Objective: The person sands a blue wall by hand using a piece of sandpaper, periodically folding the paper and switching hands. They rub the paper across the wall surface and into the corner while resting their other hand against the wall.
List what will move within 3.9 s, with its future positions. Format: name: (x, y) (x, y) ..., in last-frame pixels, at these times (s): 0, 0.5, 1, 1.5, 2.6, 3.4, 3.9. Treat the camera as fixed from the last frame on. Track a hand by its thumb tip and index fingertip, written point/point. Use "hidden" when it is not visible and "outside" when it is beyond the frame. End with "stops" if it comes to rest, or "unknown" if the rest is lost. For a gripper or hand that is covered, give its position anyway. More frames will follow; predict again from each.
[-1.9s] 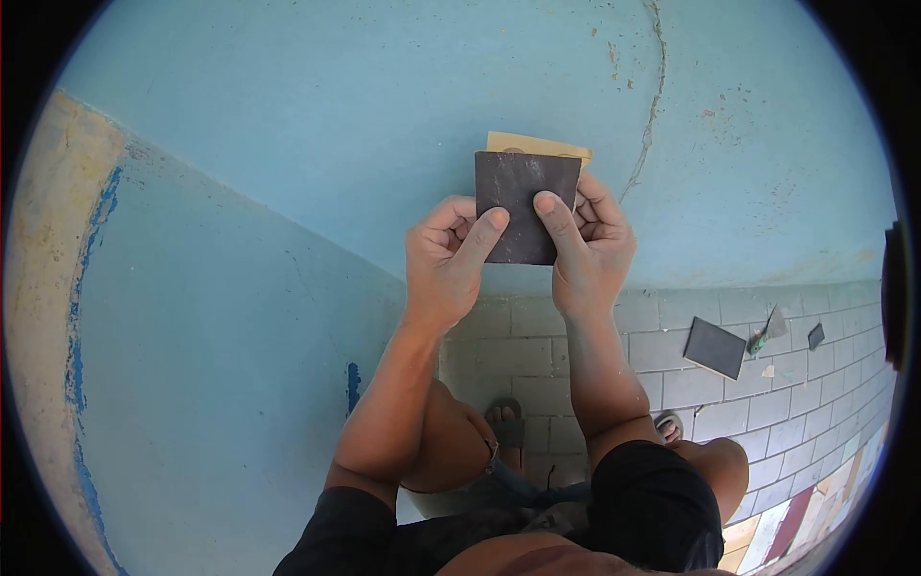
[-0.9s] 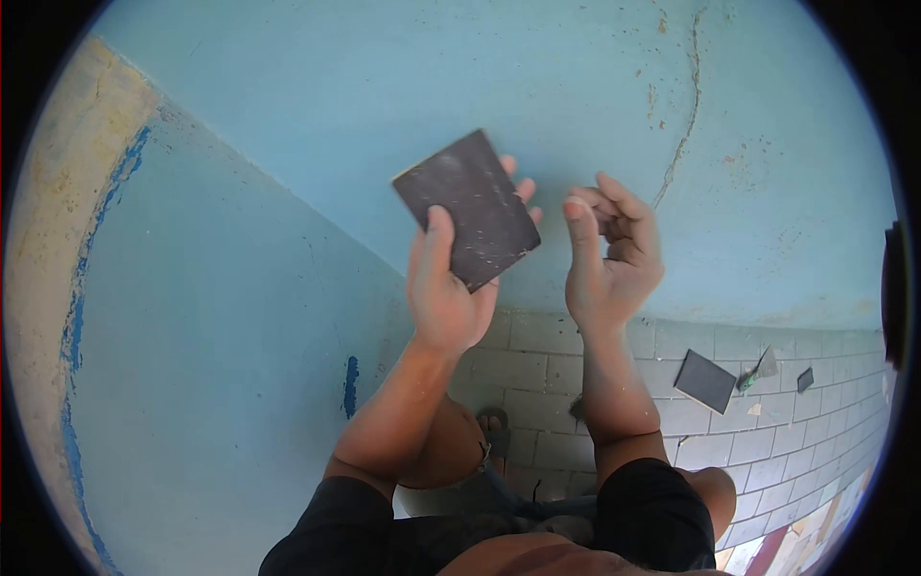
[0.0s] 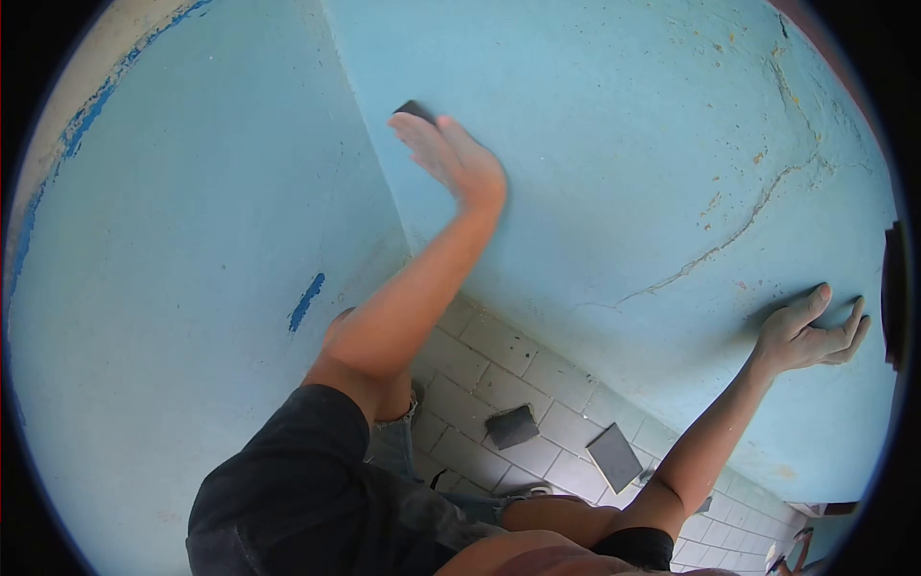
folded dark sandpaper: (419, 121) (426, 159) (489, 208) (466, 195) (373, 130) (390, 122) (484, 177)
left hand: (480, 124)/(421, 111) (453, 167)/(405, 155) (526, 202)/(467, 192) (488, 183)/(447, 194) (390, 140)/(368, 115) (440, 129)/(401, 108) (512, 209)/(488, 168)
right hand: (825, 283)/(860, 298) (821, 270)/(857, 289) (811, 261)/(852, 275) (796, 260)/(840, 267) (796, 257)/(835, 266) (706, 223)/(753, 209) (725, 226)/(787, 219)

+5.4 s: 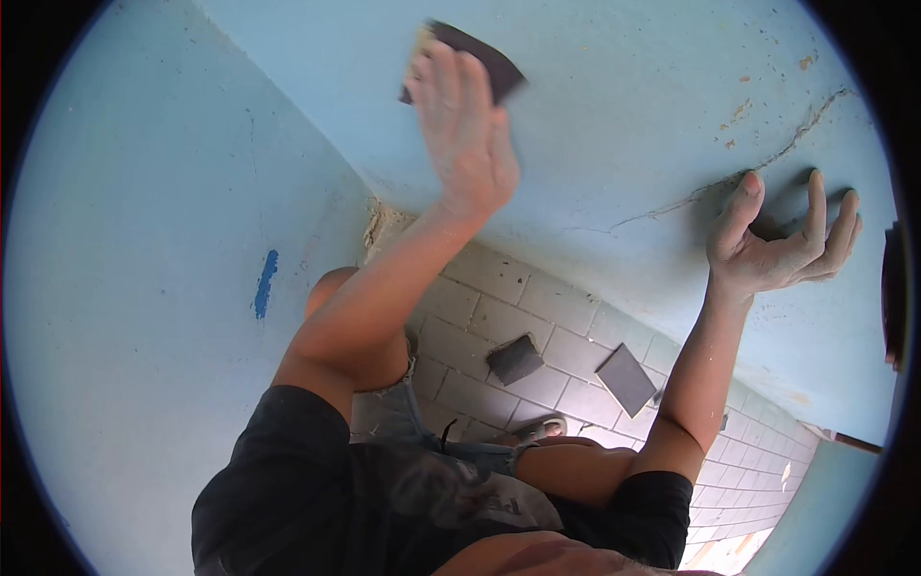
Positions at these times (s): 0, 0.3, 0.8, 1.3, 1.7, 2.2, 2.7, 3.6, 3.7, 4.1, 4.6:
folded dark sandpaper: (463, 69) (564, 144) (595, 200) (600, 204) (596, 174) (606, 117) (582, 180) (514, 190) (544, 230) (617, 231) (627, 222)
left hand: (535, 132)/(529, 93) (562, 174)/(592, 145) (585, 221)/(619, 198) (585, 229)/(625, 216) (585, 202)/(630, 176) (583, 212)/(620, 195) (572, 200)/(603, 193) (498, 138)/(530, 169) (536, 166)/(540, 188) (452, 131)/(469, 114) (418, 132)/(420, 112)
right hand: (750, 163)/(812, 170) (750, 173)/(805, 177) (750, 163)/(802, 170) (750, 173)/(794, 177) (745, 182)/(784, 185) (749, 173)/(782, 179) (747, 178)/(774, 182) (502, 208)/(566, 133) (502, 238)/(568, 198) (583, 190)/(627, 217) (587, 183)/(630, 204)

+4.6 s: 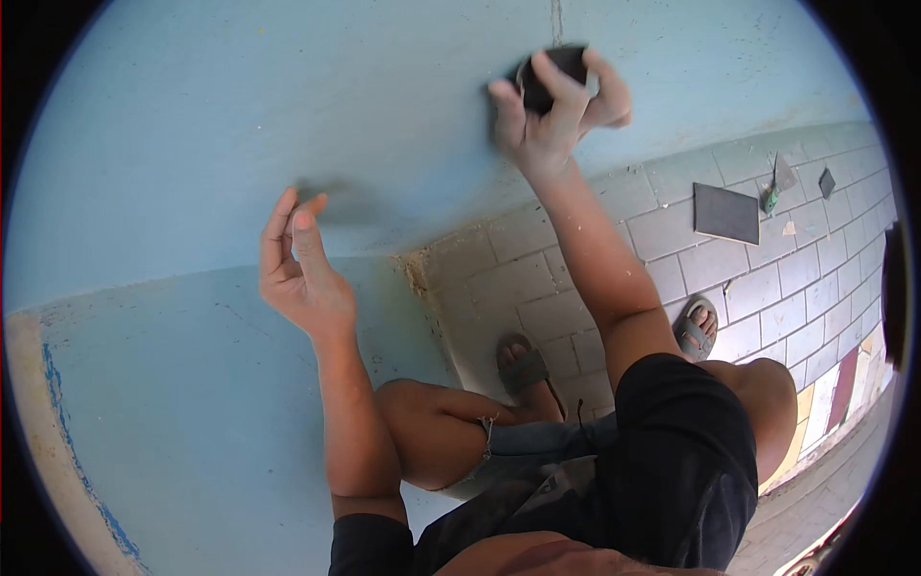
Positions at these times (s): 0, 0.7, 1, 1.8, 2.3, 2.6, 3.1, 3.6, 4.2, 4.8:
folded dark sandpaper: (551, 79) (530, 97) (523, 104) (588, 61) (570, 108) (484, 158) (458, 167) (472, 205) (542, 136) (547, 77)
left hand: (300, 214)/(296, 194) (267, 238)/(266, 215) (265, 234)/(253, 209) (278, 222)/(229, 224) (479, 217)/(475, 191) (437, 198)/(447, 153) (410, 201)/(420, 180) (432, 207)/(450, 198) (362, 190)/(364, 173) (298, 214)/(303, 195)
right hand: (478, 89)/(534, 62) (546, 12)/outside (483, 130)/(515, 89) (538, 84)/(591, 43) (564, 119)/(568, 95) (539, 157)/(530, 128) (462, 176)/(466, 133) (453, 225)/(466, 190) (510, 143)/(522, 121) (510, 90)/(527, 59)

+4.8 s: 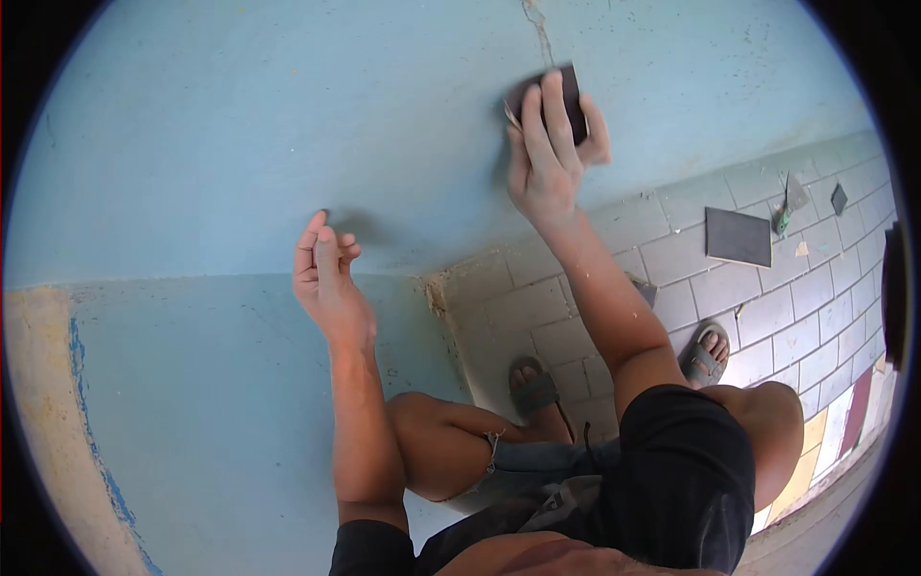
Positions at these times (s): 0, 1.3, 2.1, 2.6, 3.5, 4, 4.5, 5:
folded dark sandpaper: (547, 108) (540, 126) (500, 26) (500, 44) (511, 184) (572, 158) (650, 156) (482, 211)
left hand: (324, 229)/(329, 212) (294, 237)/(284, 228) (293, 236)/(278, 226) (287, 234)/(273, 224) (302, 232)/(281, 232) (300, 226)/(272, 235) (299, 233)/(272, 241) (328, 226)/(293, 242)
right hand: (514, 121)/(528, 91) (514, 144)/(525, 120) (472, 61)/(476, 16) (473, 78)/(484, 33) (474, 204)/(500, 167) (538, 167)/(586, 155) (637, 147)/(654, 163) (500, 214)/(495, 186)

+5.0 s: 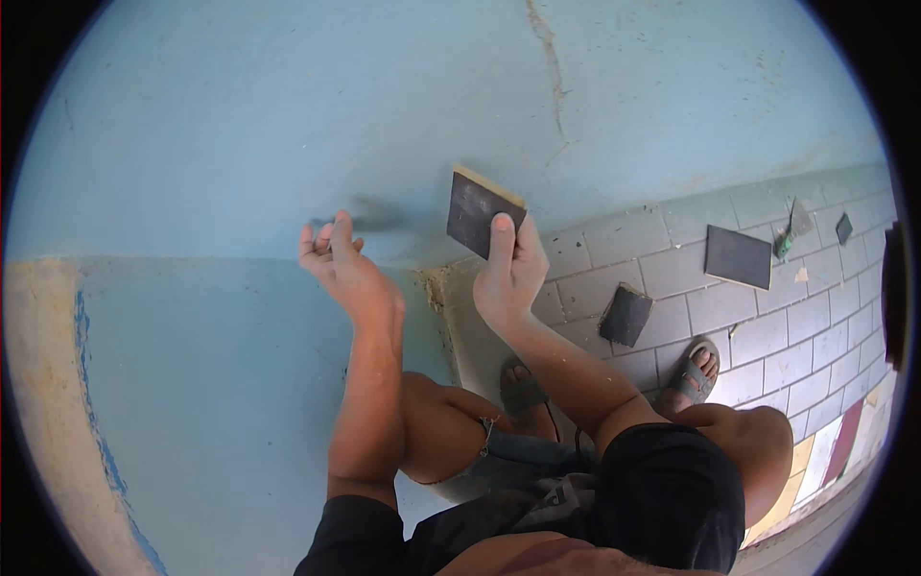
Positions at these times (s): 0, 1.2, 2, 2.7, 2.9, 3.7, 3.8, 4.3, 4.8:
folded dark sandpaper: (484, 215) (243, 219) (290, 250) (210, 230) (285, 252) (234, 245) (303, 256) (316, 203) (270, 222)
left hand: (335, 218)/(300, 230) (270, 205)/(228, 218) (296, 234)/(279, 246) (235, 214)/(210, 229) (278, 232)/(275, 249) (258, 203)/(226, 232) (289, 239)/(292, 256) (318, 201)/(291, 230) (284, 203)/(256, 226)

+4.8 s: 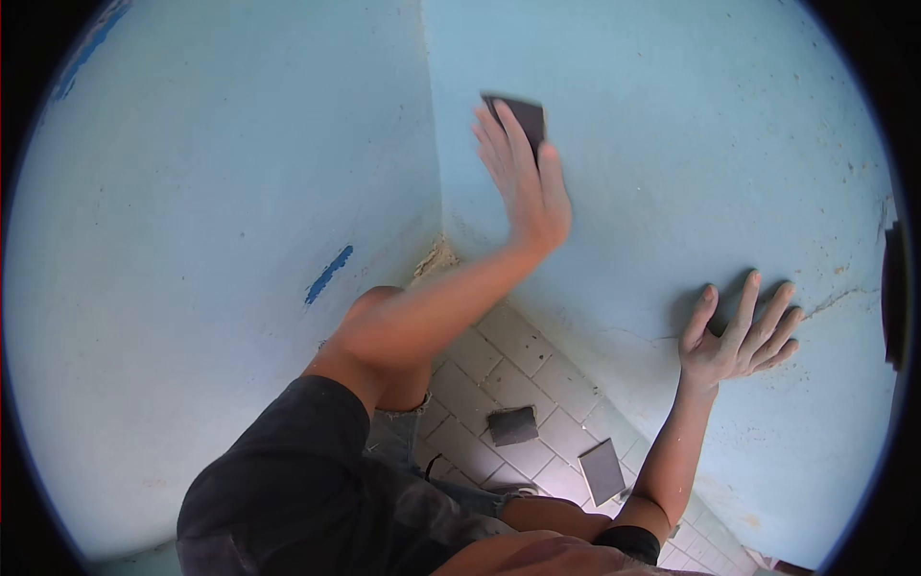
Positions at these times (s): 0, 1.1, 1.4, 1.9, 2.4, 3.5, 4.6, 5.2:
folded dark sandpaper: (514, 128) (636, 225) (587, 94) (561, 62) (500, 35) (492, 27) (553, 118) (570, 43)
left hand: (547, 145)/(496, 107) (640, 266)/(627, 198) (647, 164)/(595, 83) (634, 94)/(529, 30) (568, 68)/(475, 11) (531, 57)/(468, 17) (573, 159)/(550, 102) (596, 90)/(565, 28)
right hand: (717, 287)/(752, 269) (739, 306)/(755, 299) (740, 312)/(757, 306) (741, 302)/(757, 296) (758, 312)/(767, 304) (753, 314)/(759, 307) (753, 304)/(757, 299) (747, 302)/(751, 300)

